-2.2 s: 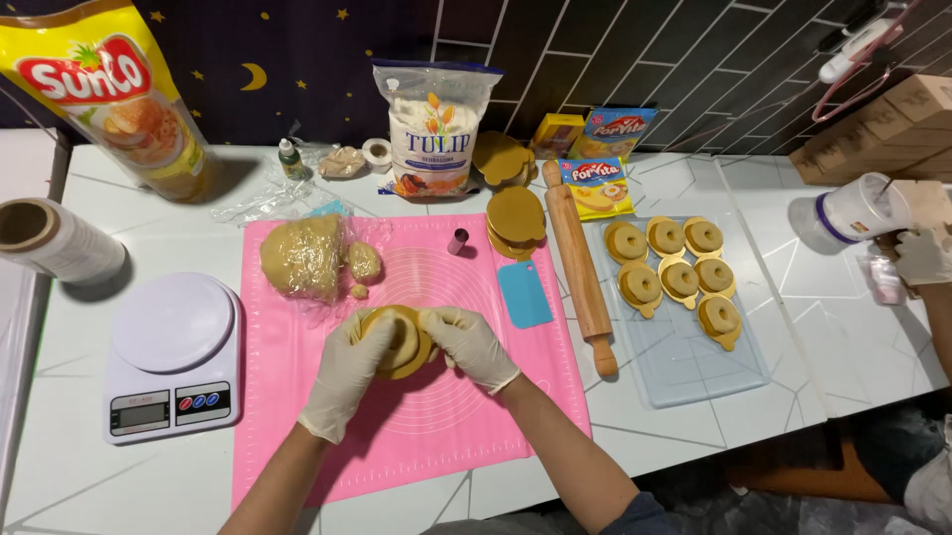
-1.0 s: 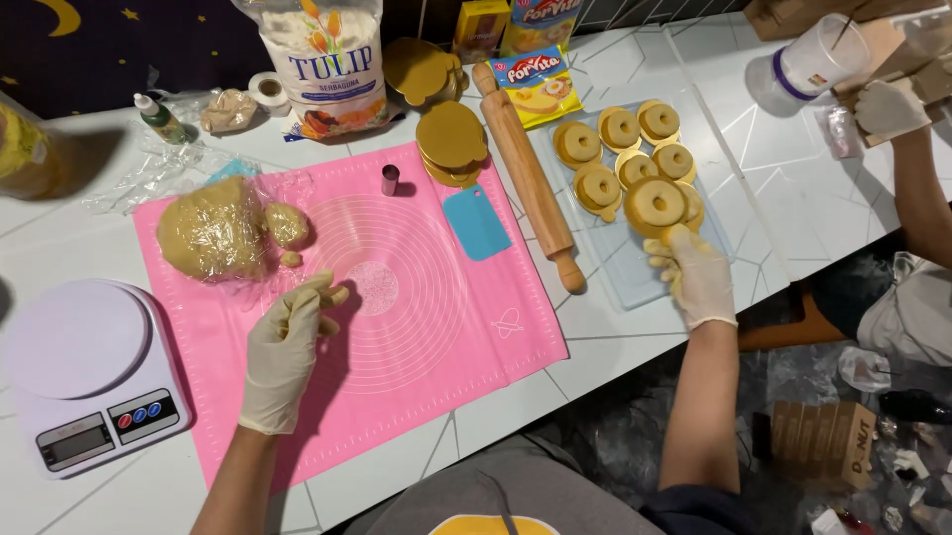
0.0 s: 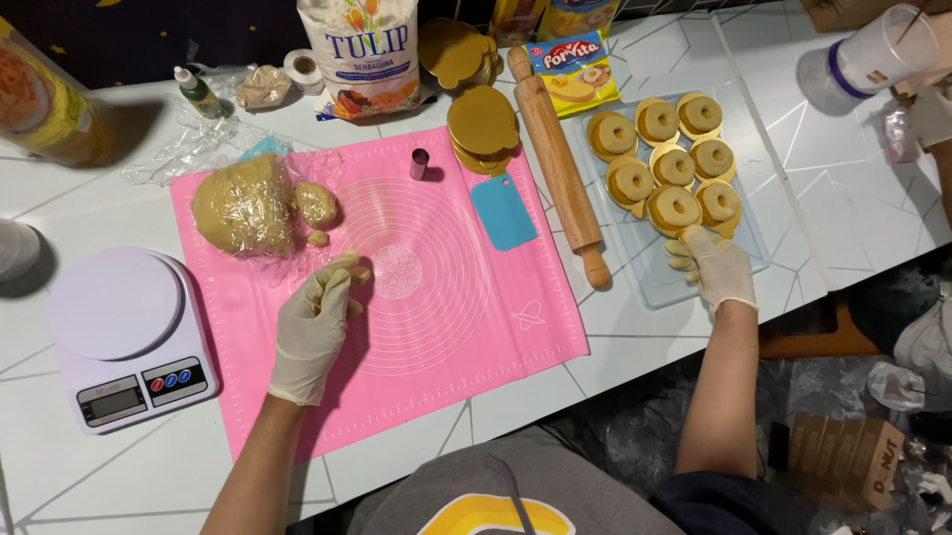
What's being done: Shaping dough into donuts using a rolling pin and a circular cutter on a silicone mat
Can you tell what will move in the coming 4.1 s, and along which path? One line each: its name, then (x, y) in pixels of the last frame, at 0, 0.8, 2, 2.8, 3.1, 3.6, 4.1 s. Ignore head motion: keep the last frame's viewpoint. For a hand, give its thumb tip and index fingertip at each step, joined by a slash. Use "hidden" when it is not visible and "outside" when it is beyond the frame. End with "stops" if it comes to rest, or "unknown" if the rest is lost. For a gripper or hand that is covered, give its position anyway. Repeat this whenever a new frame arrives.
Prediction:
egg-sized dough portion: (315, 205) (315, 205) (315, 205) (315, 205) (313, 206) (343, 196) (360, 240)
tiny dough ball: (317, 238) (317, 238) (321, 258) (347, 248) (348, 248) (349, 249) hidden
clear plastic wrap on dough: (265, 208) (265, 208) (265, 208) (254, 203) (221, 210) (251, 187) (245, 207)
left hand: (343, 273)/(350, 255) (327, 247)/(287, 206) (332, 266)/(321, 262) (215, 189)/(175, 179) (179, 246)/(160, 196) (303, 227)/(275, 194) (275, 242)/(271, 208)
right hand: (687, 224)/(685, 235) (362, 277)/(374, 255) (311, 261)/(314, 244) (337, 253)/(350, 246) (299, 233)/(336, 210) (337, 218)/(340, 200) (371, 262)/(346, 216)

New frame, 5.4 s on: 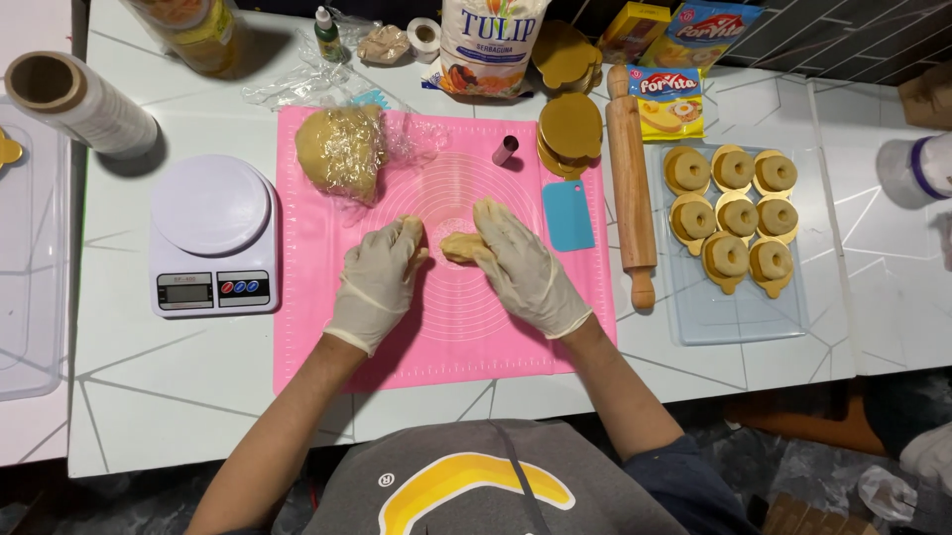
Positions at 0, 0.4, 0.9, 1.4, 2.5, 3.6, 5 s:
left hand: (426, 257)/(418, 222) (401, 244)/(410, 215) (400, 234)/(408, 206) (398, 242)/(403, 210) (458, 256)/(445, 219) (459, 285)/(444, 219) (471, 297)/(459, 245)
right hand: (475, 257)/(475, 213) (415, 216)/(421, 174) (416, 222)/(428, 173) (414, 227)/(426, 172) (474, 254)/(482, 212) (449, 252)/(449, 202) (464, 299)/(474, 239)

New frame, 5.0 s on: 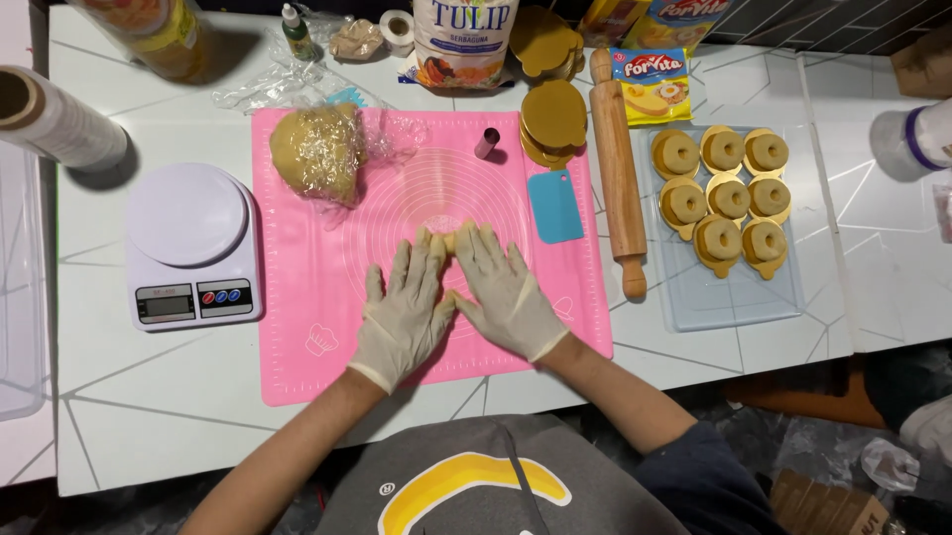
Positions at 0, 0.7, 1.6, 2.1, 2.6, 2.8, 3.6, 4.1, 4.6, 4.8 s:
blue plastic dough scraper: (555, 207) (555, 207) (482, 223) (460, 212) (457, 212) (455, 193) (469, 206) (453, 193) (452, 189) (461, 208)
egg-sized dough portion: (449, 239) (467, 232) (447, 235) (443, 232) (441, 232) (441, 227) (446, 227) (438, 225) (437, 225) (443, 233)
left hand: (455, 296)/(440, 243) (459, 254)/(452, 203) (446, 254)/(437, 224) (456, 246)/(447, 230) (454, 240)/(446, 228) (453, 235)/(444, 227) (454, 242)/(442, 222) (452, 238)/(438, 214) (437, 235)/(439, 204) (444, 247)/(449, 199)
right hand: (450, 298)/(456, 236) (465, 246)/(486, 185) (480, 219)/(496, 214) (449, 222)/(479, 216) (448, 228)/(473, 217) (448, 212)/(473, 207) (465, 219)/(483, 211) (447, 207)/(471, 211) (444, 205)/(467, 207) (451, 225)/(475, 222)

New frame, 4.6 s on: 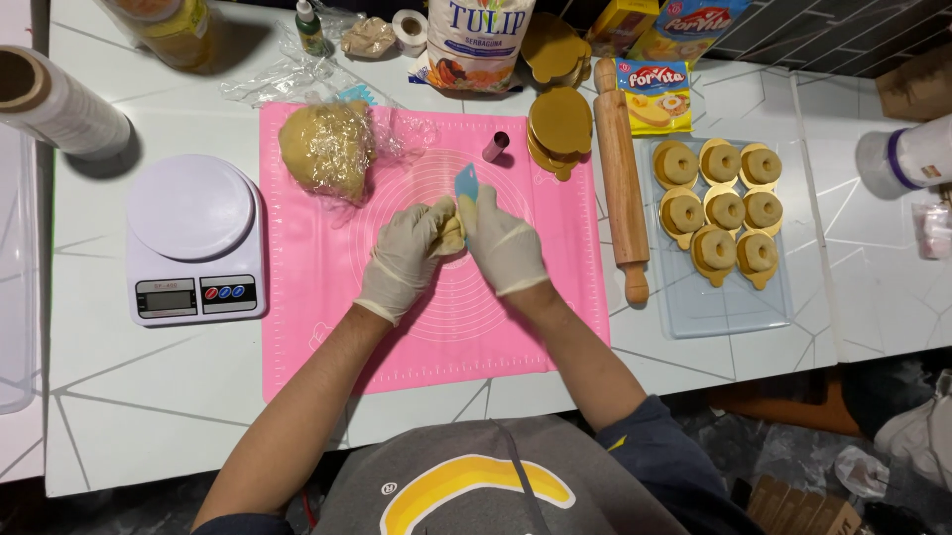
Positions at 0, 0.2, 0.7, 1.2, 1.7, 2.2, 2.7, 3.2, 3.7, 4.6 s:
blue plastic dough scraper: (467, 192) (474, 211) (535, 209) (529, 221) stops
egg-sized dough portion: (449, 227) (454, 235) (442, 231) (440, 234) (433, 241) (433, 241) (442, 236) (439, 235) (442, 233) (209, 218)
left hand: (448, 237)/(452, 206) (453, 249)/(461, 202) (458, 244)/(434, 222) (436, 252)/(431, 239) (242, 322)/(194, 305) (246, 315)/(207, 294) (452, 273)/(436, 211) (455, 251)/(432, 248) (440, 221)/(436, 239) (252, 205)/(202, 194)
right hand: (457, 208)/(480, 210) (464, 228)/(487, 226) (537, 203)/(543, 211) (533, 213)/(544, 204) stops

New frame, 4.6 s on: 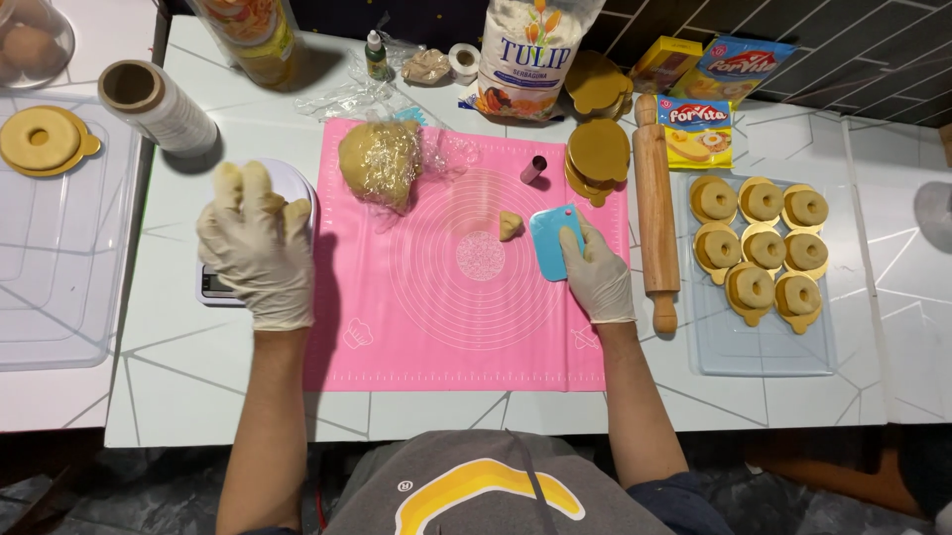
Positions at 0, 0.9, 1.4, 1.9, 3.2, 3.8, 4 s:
blue plastic dough scraper: (556, 241) (554, 240) (544, 236) (505, 241) (571, 212) (553, 219) (552, 221)
small dough chunk: (512, 226) (516, 227) (490, 257) (487, 258) (416, 228) (265, 185) (258, 185)
left hand: (310, 196)/(269, 183) (513, 234)/(511, 217) (463, 260)/(481, 240) (489, 267)/(481, 245) (449, 234)/(423, 210) (250, 180)/(253, 187) (232, 186)/(249, 189)
right hand: (562, 231)/(569, 222) (563, 231)/(569, 225) (536, 228)/(549, 228) (491, 232)/(507, 213) (575, 210)/(573, 211) (561, 215)/(557, 217) (560, 216)/(556, 214)

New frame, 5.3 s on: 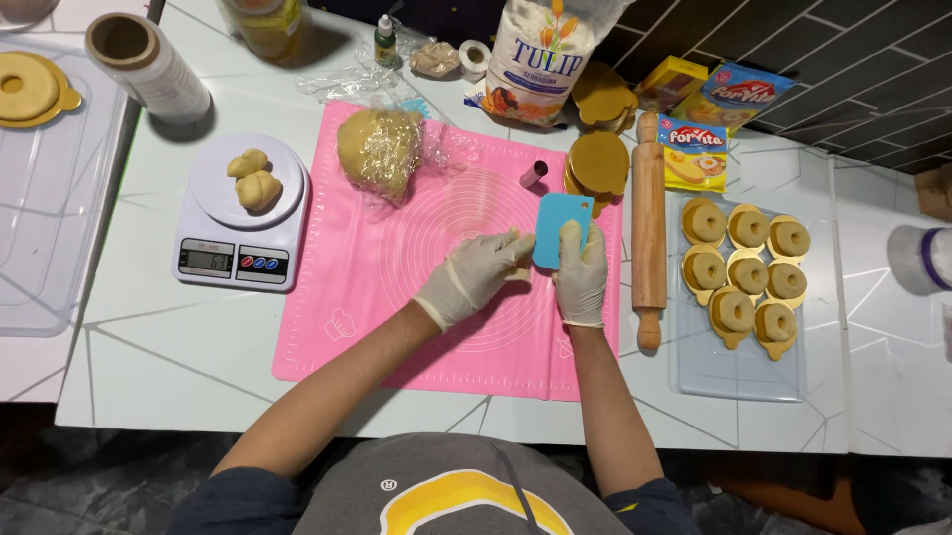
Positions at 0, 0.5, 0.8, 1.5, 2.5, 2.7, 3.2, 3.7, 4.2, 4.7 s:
blue plastic dough scraper: (561, 229) (566, 229) (580, 226) (578, 225) (504, 203) (501, 235) (556, 230) (561, 231) stops
small dough chunk: (247, 162) (251, 161) (243, 142) (506, 247) (481, 244) (482, 247) (259, 164) (247, 169) stops
left hand: (525, 273)/(540, 235) (245, 161)/(257, 168) (252, 133)/(231, 164) (515, 252)/(501, 231) (493, 260)/(481, 251) (493, 259)/(482, 248) (279, 147)/(267, 158) (403, 202)/(407, 197) (545, 282)/(525, 226) (525, 294)/(513, 236)
right hand: (569, 222)/(567, 219) (576, 224)/(574, 240) (595, 223)/(587, 246) (590, 225)/(579, 226) (499, 204)/(517, 188) (506, 237)/(523, 223) (563, 223)/(561, 244) (565, 223)/(556, 231) (577, 228)/(569, 235) (579, 229)/(571, 234)

